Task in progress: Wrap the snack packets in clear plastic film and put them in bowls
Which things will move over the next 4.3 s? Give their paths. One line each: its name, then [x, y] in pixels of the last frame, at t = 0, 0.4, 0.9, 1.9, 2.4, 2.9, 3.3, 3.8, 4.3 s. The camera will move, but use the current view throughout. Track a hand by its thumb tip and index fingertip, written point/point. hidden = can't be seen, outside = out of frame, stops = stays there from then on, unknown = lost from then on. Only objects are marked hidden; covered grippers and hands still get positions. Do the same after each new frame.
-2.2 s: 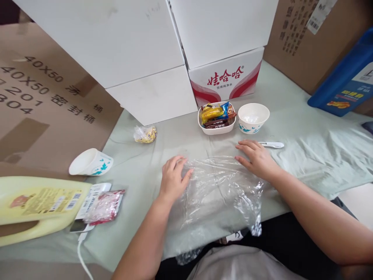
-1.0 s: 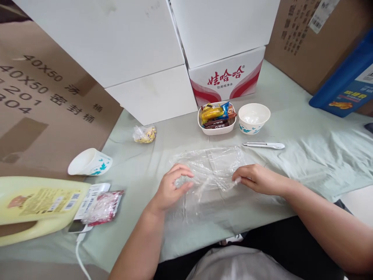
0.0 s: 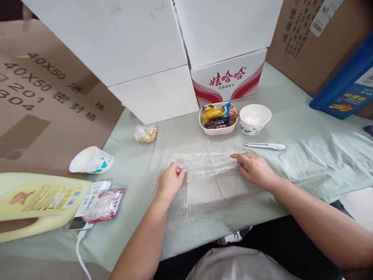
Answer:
clear plastic film sheet: [208, 168] [211, 169] [215, 172] [218, 175] [217, 172] [211, 173] [208, 172] [214, 169] [213, 168]
left hand: [184, 171]/[183, 169] [182, 171]/[181, 175] [191, 172]/[188, 177] [192, 174]/[190, 179] [188, 169]/[187, 173] [189, 166]/[186, 171] [183, 163]/[183, 161] [209, 188]/[207, 169] [184, 181]/[185, 184]
right hand: [241, 165]/[231, 156] [242, 181]/[238, 181] [230, 158]/[233, 150] [240, 159]/[242, 151] [249, 157]/[245, 155] [230, 181]/[223, 169] [230, 184]/[223, 170] [238, 185]/[234, 180] [245, 164]/[245, 169]

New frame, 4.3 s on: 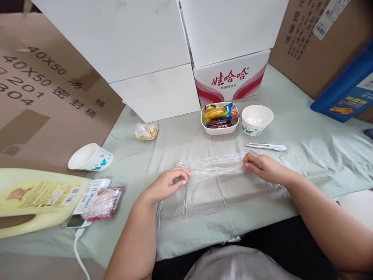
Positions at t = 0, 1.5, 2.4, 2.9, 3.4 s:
left hand: [185, 180]/[186, 183] [219, 189]/[218, 170] [215, 174]/[206, 159] [216, 174]/[211, 157] [218, 177]/[222, 171]
right hand: [246, 165]/[246, 169] [239, 164]/[242, 162] [234, 189]/[227, 192] [227, 196]/[224, 182] [224, 192]/[223, 192]

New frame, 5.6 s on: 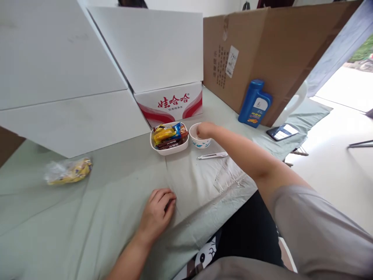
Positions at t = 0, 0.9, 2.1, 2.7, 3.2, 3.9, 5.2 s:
clear plastic film wrapping: [62, 170] [62, 170] [62, 170] [62, 170] [96, 164] [163, 187] [167, 193]
yellow snack packets: [72, 173] [72, 173] [72, 173] [72, 173] [98, 165] [164, 194] [170, 200]
left hand: [173, 199]/[176, 199] [174, 198]/[174, 198] [174, 197]/[174, 198] [172, 215]/[173, 211] [102, 165]/[96, 159] [168, 200]/[148, 185] [160, 196]/[153, 203]
right hand: [193, 130]/[194, 131] [286, 134]/[277, 128] [229, 168]/[226, 168] [172, 191]/[172, 192] [172, 195]/[172, 197] [179, 180]/[171, 177] [177, 185]/[177, 188]

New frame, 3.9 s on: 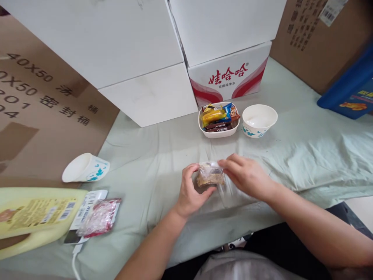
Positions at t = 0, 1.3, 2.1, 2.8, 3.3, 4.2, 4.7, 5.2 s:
clear plastic film wrapping: [210, 171] [213, 179] [200, 170] [210, 176] [209, 182] [218, 192] [211, 195] [215, 197]
yellow snack packets: [210, 178] [215, 186] [212, 167] [212, 174] [208, 181] [211, 181] [207, 177] [203, 169]
left hand: [213, 185]/[197, 166] [207, 180]/[200, 184] [176, 171]/[171, 165] [200, 186]/[209, 187] [214, 201]/[216, 197] [206, 182]/[206, 171] [184, 165]/[182, 160] [214, 185]/[215, 171]
right hand: [226, 169]/[217, 163] [224, 174]/[224, 177] [246, 151]/[243, 150] [225, 173]/[213, 163] [221, 184]/[220, 188] [235, 205]/[235, 206] [229, 171]/[222, 161] [227, 172]/[220, 168]

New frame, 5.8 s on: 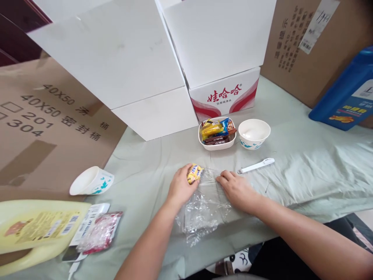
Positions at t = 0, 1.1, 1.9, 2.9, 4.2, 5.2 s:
clear plastic film wrapping: [204, 207] [203, 199] [210, 207] [222, 204] [212, 185] [204, 194]
yellow snack packets: [195, 173] [221, 114] [220, 117] stops
white utility knife: [256, 166] [256, 166] [256, 166] [278, 148] [269, 149] [269, 149]
left hand: [196, 180]/[193, 165] [224, 115]/[224, 113] [206, 179]/[205, 168] [210, 193]/[207, 181] [194, 210]/[197, 215] [175, 190]/[181, 187]
right hand: [225, 186]/[218, 182] [225, 191]/[219, 185] [224, 191]/[228, 184] [248, 152]/[248, 150] [235, 219]/[228, 209] [229, 169]/[227, 167]

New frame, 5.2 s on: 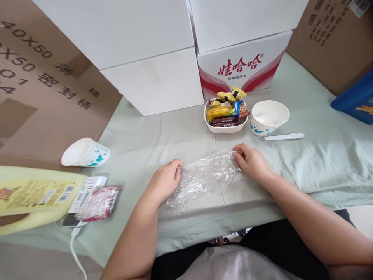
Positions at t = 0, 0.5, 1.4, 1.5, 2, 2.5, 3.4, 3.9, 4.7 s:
clear plastic film wrapping: [206, 177] [212, 176] [208, 180] [209, 180] [212, 178] [211, 180] [218, 179] [215, 176] [218, 172]
left hand: [176, 170]/[182, 167] [201, 175]/[202, 167] [186, 162]/[187, 165] [192, 168]/[190, 169] [188, 170]/[187, 176] [183, 173]/[181, 175] [203, 186]/[206, 175] [184, 173]/[183, 176] [192, 179]/[194, 180]
right hand: [236, 153]/[232, 151] [235, 155]/[233, 149] [240, 151]/[238, 147] [240, 152]/[238, 145] [242, 153]/[241, 146] [237, 152]/[240, 147] [245, 175]/[250, 175] [244, 155]/[242, 156] [255, 170]/[246, 171]

